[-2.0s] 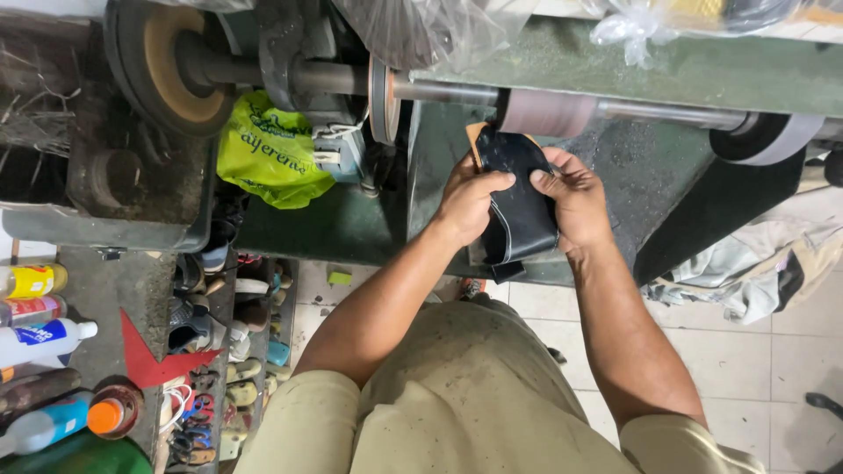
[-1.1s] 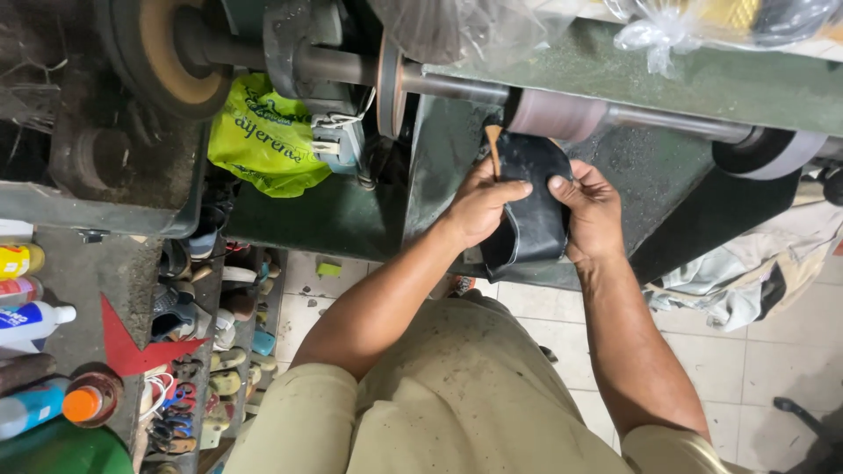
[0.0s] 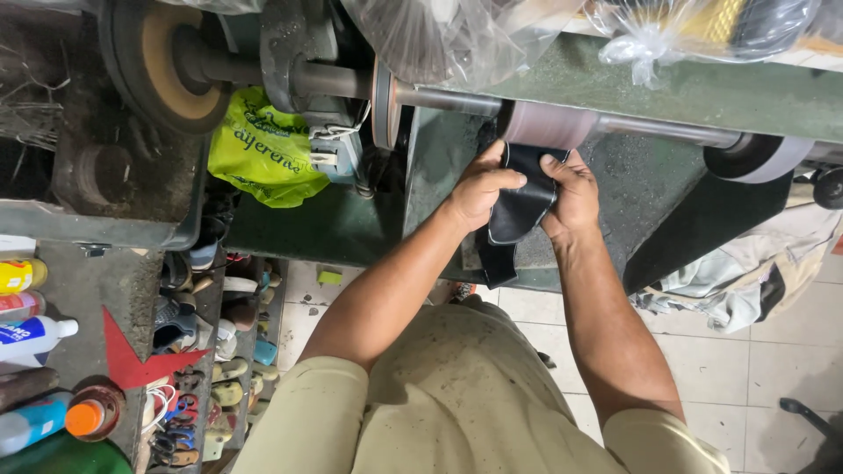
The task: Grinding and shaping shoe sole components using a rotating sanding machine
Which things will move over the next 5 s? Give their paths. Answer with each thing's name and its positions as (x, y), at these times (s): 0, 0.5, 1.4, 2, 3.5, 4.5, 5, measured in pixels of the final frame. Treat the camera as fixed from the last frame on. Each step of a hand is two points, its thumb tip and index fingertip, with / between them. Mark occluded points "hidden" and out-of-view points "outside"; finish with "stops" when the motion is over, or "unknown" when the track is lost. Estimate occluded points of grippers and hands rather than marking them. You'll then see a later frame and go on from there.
black rubber sole piece: (524, 188) (485, 238) (477, 224) (478, 217) (511, 171) (514, 183) (508, 196)
tan leather backing piece: (520, 171) (487, 215) (471, 212) (477, 242) (520, 169) (519, 178) (512, 185)
left hand: (527, 185)/(530, 141) (484, 232)/(484, 217) (463, 221)/(471, 220) (466, 238)/(466, 238) (506, 182)/(497, 172) (512, 196)/(503, 190) (505, 208)/(492, 194)
right hand: (542, 156)/(548, 146) (507, 204)/(517, 194) (495, 178)/(502, 180) (496, 156)/(503, 154) (607, 162)/(554, 109) (611, 177)/(546, 134) (540, 194)/(521, 182)

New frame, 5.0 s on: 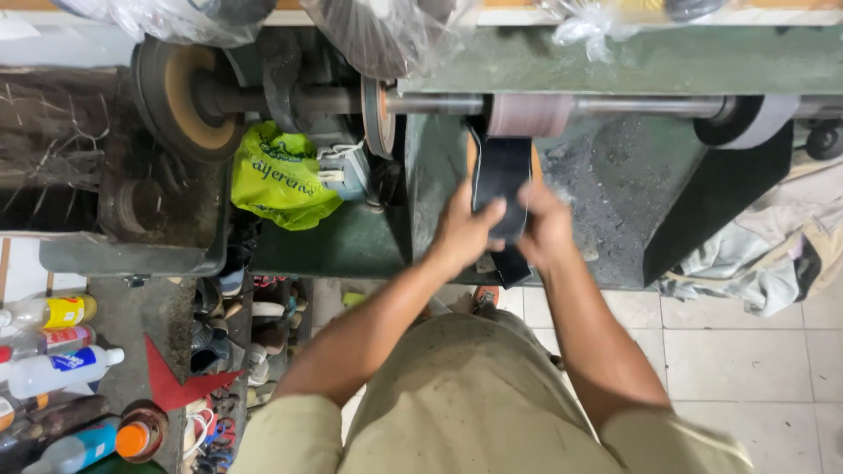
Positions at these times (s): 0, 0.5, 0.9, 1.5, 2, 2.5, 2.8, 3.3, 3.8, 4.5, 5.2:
black rubber sole piece: (502, 182) (499, 191) (512, 170) (512, 176) (500, 175) (495, 205) (499, 189) (509, 166) (506, 174) (500, 184) (490, 166)
tan leather backing piece: (504, 171) (503, 195) (517, 165) (517, 167) (502, 165) (496, 209) (500, 191) (512, 161) (509, 166) (499, 183) (490, 163)
left hand: (501, 194)/(489, 184) (445, 160)/(492, 152) (444, 139)/(497, 134) (448, 154)/(497, 136) (432, 156)/(475, 126) (423, 182)/(465, 159) (427, 156)/(470, 138) (452, 144)/(499, 123) (452, 166)/(488, 138) (497, 193)/(487, 148) (496, 182)/(494, 145)
right hand: (531, 175)/(512, 167) (511, 204)/(511, 191) (521, 164)/(524, 157) (525, 185)/(525, 170) (510, 181)/(512, 170) (514, 236)/(512, 222) (516, 206)/(515, 192) (524, 164)/(524, 153) (520, 194)/(523, 176) (516, 218)/(517, 189) (509, 196)/(508, 170)

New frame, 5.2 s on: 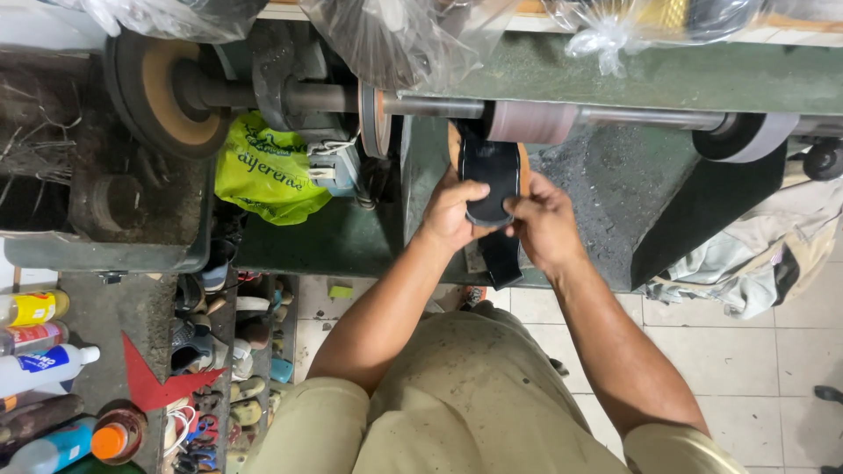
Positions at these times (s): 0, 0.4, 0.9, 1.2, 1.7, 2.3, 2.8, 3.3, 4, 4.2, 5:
black rubber sole piece: (489, 174) (496, 196) (517, 180) (514, 170) (490, 219) (478, 264) (520, 253) (490, 278) (469, 222) (479, 230) (474, 171)
tan leather backing piece: (489, 171) (496, 196) (519, 181) (519, 174) (488, 225) (473, 263) (483, 289) (492, 286) (485, 217) (497, 211) (497, 159)
left hand: (495, 192)/(493, 154) (480, 200)/(476, 153) (510, 197)/(515, 146) (508, 176)/(509, 140) (487, 228)/(471, 191) (460, 239)/(467, 245) (470, 259)/(484, 265) (471, 275)/(479, 272) (446, 207)/(461, 209) (462, 198)/(481, 201) (452, 152)/(468, 140)
right hand: (506, 204)/(506, 178) (513, 242)/(521, 208) (528, 207)/(538, 180) (526, 191)/(533, 166) (496, 272)/(513, 263) (497, 241)/(510, 234) (542, 210)/(550, 213) (506, 268)/(514, 254) (509, 294)/(527, 264) (501, 245)/(510, 235) (490, 173)/(497, 165)

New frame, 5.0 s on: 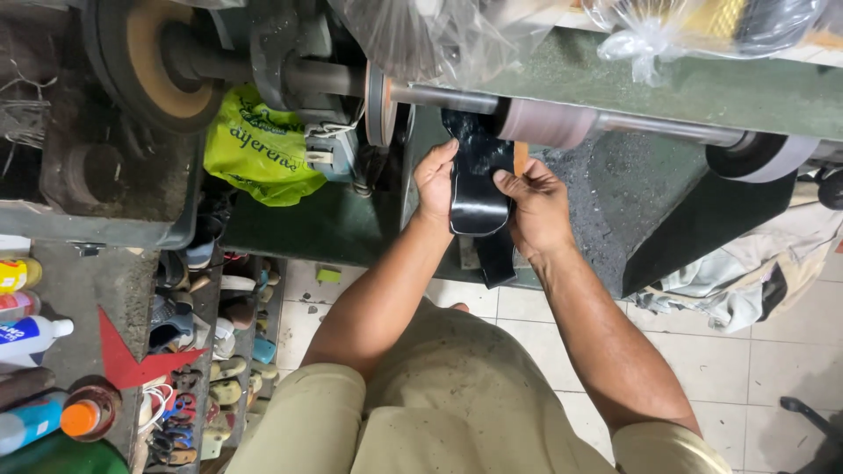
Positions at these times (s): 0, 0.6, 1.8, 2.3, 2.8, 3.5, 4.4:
black rubber sole piece: (479, 171) (477, 188) (469, 230) (468, 263) (470, 236) (472, 173) (493, 197)
tan leather backing piece: (504, 161) (504, 182) (492, 212) (490, 246) (485, 209) (490, 160) (513, 182)
left hand: (459, 149)/(477, 138) (454, 189)/(468, 179) (446, 205)/(456, 198) (429, 209)/(443, 204) (461, 175)/(471, 162) (440, 143)/(462, 132) (459, 180)/(485, 166)
right hand: (497, 175)/(503, 167) (496, 217)/(505, 208) (482, 282)/(502, 258) (475, 320)/(487, 278) (475, 293)/(483, 270) (495, 168)/(498, 166) (510, 215)/(514, 216)

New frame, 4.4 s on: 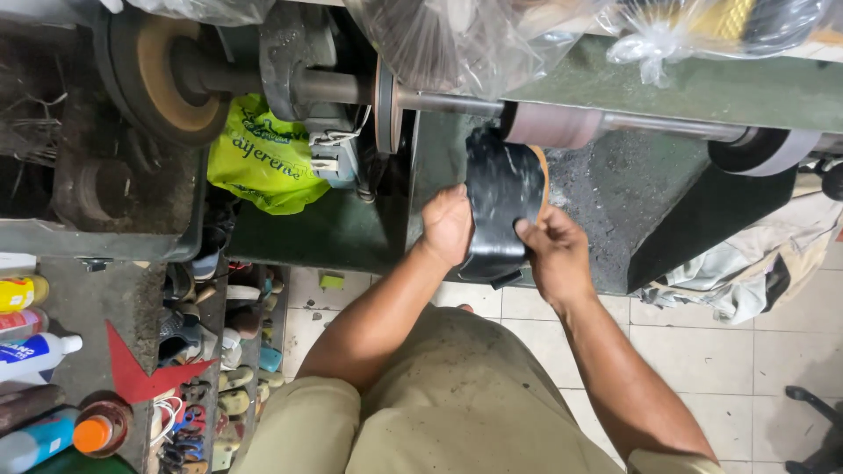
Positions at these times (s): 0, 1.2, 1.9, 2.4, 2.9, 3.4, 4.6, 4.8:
black rubber sole piece: (502, 201) (499, 208) (477, 263) (464, 252) (469, 235) (479, 213) (537, 168) (524, 176)
tan leather backing piece: (522, 187) (519, 189) (490, 247) (478, 240) (479, 231) (480, 223) (542, 179) (525, 183)
left hand: (468, 186)/(494, 172) (473, 197)/(494, 186) (480, 229)/(506, 236) (457, 196)/(499, 241) (454, 186)/(494, 217) (474, 219)/(477, 211) (458, 132)/(517, 126) (443, 156)/(499, 127)
right hand: (520, 219)/(523, 220) (511, 245)/(516, 240) (488, 216)/(497, 204) (483, 201)/(485, 194) (515, 180)/(506, 179) (531, 157)/(540, 161) (546, 175)/(554, 165) (532, 193)/(545, 181)

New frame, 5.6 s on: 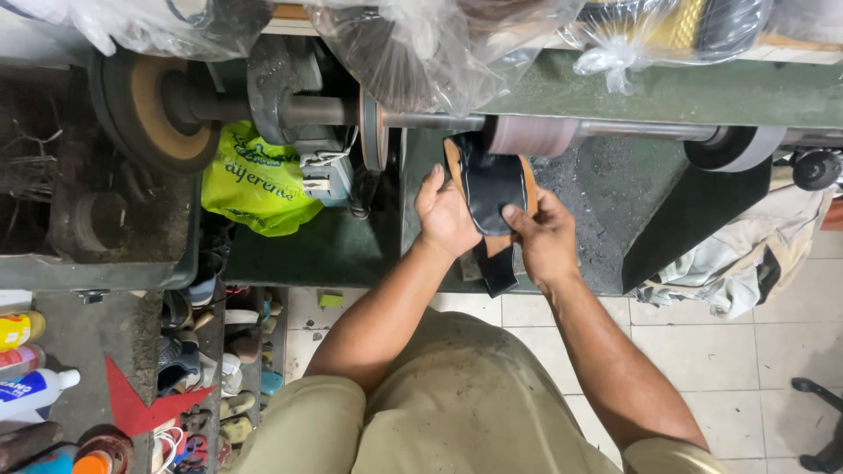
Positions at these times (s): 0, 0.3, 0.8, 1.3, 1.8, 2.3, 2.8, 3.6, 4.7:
black rubber sole piece: (493, 184) (487, 186) (490, 189) (513, 193) (503, 188) (508, 225) (491, 235) (483, 239) (513, 218)
tan leather backing piece: (494, 194) (490, 192) (491, 198) (515, 197) (504, 191) (510, 215) (497, 228) (496, 228) (538, 194)
left hand: (441, 168)/(478, 146) (436, 161)/(472, 142) (439, 174)/(467, 151) (451, 153)/(495, 136) (489, 213)/(496, 188) (489, 254)/(482, 210) (477, 266)/(474, 238) (483, 264)/(479, 233) (511, 195)/(473, 174)
right hand: (507, 203)/(515, 188) (499, 199)/(507, 183) (505, 219)/(515, 202) (524, 204)/(531, 192) (516, 218)/(534, 211) (525, 214)/(537, 202) (510, 208)/(524, 197) (489, 220)/(496, 213) (617, 183)/(546, 154)

